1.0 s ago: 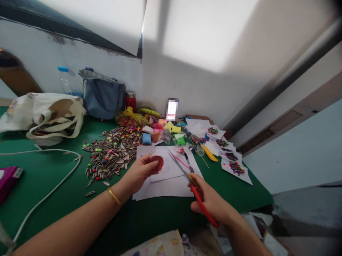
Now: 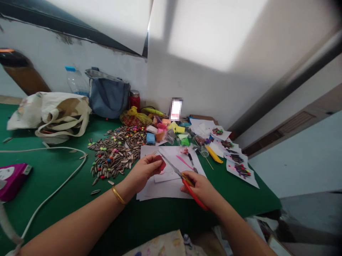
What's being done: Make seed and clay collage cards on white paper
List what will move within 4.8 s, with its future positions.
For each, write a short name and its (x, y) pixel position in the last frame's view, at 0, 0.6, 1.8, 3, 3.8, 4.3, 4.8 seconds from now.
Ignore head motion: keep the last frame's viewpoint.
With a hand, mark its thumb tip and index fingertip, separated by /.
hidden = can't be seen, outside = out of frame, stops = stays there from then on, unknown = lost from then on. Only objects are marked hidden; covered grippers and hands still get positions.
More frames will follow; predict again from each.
scissors with red and yellow handles: (183, 178) (203, 166) (204, 163) stops
flat dark red clay piece: (160, 163) (158, 159) (168, 168) stops
left hand: (163, 161)/(162, 161) (160, 158)/(157, 156) (161, 180)/(165, 166) (160, 179)/(171, 170) (164, 179)/(173, 169) (165, 181)/(174, 170) (163, 180)/(168, 171)
right hand: (179, 187)/(179, 178) (212, 173)/(205, 162) (172, 165)/(170, 165) (173, 164)/(168, 165) (175, 166)/(169, 159) (174, 165)/(169, 159) (172, 168)/(169, 159)

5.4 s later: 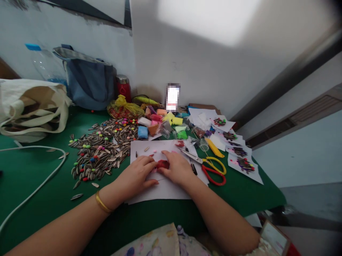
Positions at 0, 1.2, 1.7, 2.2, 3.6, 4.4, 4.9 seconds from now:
left hand: (155, 182)/(160, 165) (157, 185)/(166, 169) (156, 185)/(165, 169) (155, 185)/(165, 170) (157, 187)/(166, 167) (153, 176)/(159, 167) (153, 176)/(158, 169)
right hand: (158, 169)/(162, 152) (167, 164)/(165, 153) (169, 164)/(162, 160) (170, 164)/(162, 160) (170, 182)/(166, 165) (169, 185)/(165, 167) (163, 176)/(159, 166)

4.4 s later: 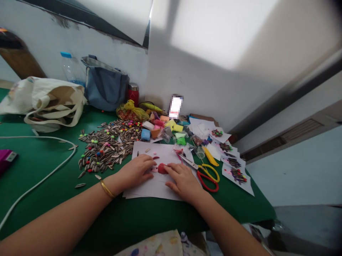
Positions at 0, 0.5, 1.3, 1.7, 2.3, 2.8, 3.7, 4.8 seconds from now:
left hand: (152, 175)/(157, 167) (152, 175)/(157, 169) (154, 161)/(154, 163) (155, 161)/(154, 163) (157, 163)/(157, 163) (151, 164)/(156, 164) (153, 165)/(160, 165) (155, 166)/(159, 166)
right hand: (166, 184)/(163, 167) (160, 176)/(157, 166) (167, 163)/(160, 158) (164, 160)/(158, 157) (161, 161)/(158, 162) (164, 160)/(163, 162) (163, 160)/(162, 162) (162, 162)/(160, 162)

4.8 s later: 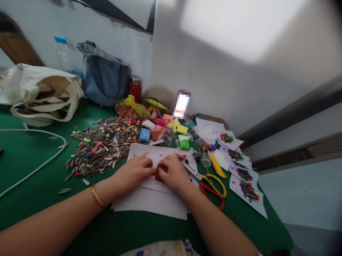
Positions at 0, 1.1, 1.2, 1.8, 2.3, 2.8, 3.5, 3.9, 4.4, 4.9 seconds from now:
left hand: (151, 173)/(156, 174) (149, 172)/(157, 172) (149, 171)/(157, 171) (150, 174)/(160, 170) (150, 175)/(160, 170) (153, 176)/(161, 171) (155, 177)/(161, 172) (157, 179)/(163, 172) (152, 173)/(157, 167) (149, 175)/(157, 169)
right hand: (160, 168)/(158, 169) (162, 169)/(160, 169) (162, 169)/(160, 169) (163, 168)/(161, 169) (165, 169)/(163, 170) (167, 170)/(165, 172) (167, 171)/(166, 173) (168, 169)/(167, 171) stops

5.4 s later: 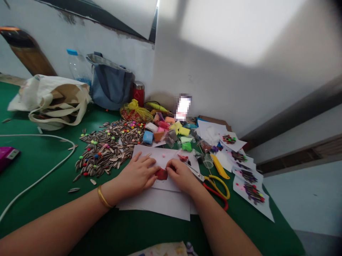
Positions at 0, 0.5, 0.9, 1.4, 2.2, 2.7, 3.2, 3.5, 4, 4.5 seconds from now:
small plastic packet of red clay: (183, 158) (183, 158) (183, 158) (183, 158) (183, 158) (183, 158) (183, 158) (183, 156) (160, 162) (162, 167)
left hand: (156, 177)/(161, 170) (161, 180)/(164, 170) (160, 182)/(164, 174) (162, 185)/(166, 173) (153, 177)/(159, 175) (153, 175)/(159, 175) (158, 173)/(159, 174) (155, 166)/(152, 168) (155, 164)/(155, 163) (157, 166)/(158, 166)
right hand: (168, 168)/(167, 171) (168, 168)/(167, 171) (169, 167)/(167, 170) (169, 167)/(168, 169) (169, 167)/(168, 170) (168, 168)/(167, 170) (160, 172)/(161, 172) (180, 157)/(181, 153) (168, 165)/(163, 162) (168, 165)/(163, 166)

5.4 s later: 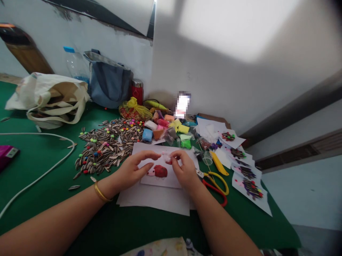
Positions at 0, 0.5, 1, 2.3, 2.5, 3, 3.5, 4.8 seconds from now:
small plastic packet of red clay: (168, 158) (180, 153) stops
left hand: (152, 164)/(159, 157) (147, 168)/(153, 170) (147, 168)/(154, 170) (150, 170)/(159, 167) (148, 170)/(158, 166) (151, 177)/(165, 177) (152, 177)/(164, 177) (151, 180)/(163, 180)
right hand: (175, 158)/(171, 157) (164, 174)/(154, 171) (167, 171)/(158, 166) (174, 173)/(163, 167) (173, 174)/(162, 168) (170, 175)/(163, 170) (161, 175)/(167, 170) (163, 175)/(167, 169)

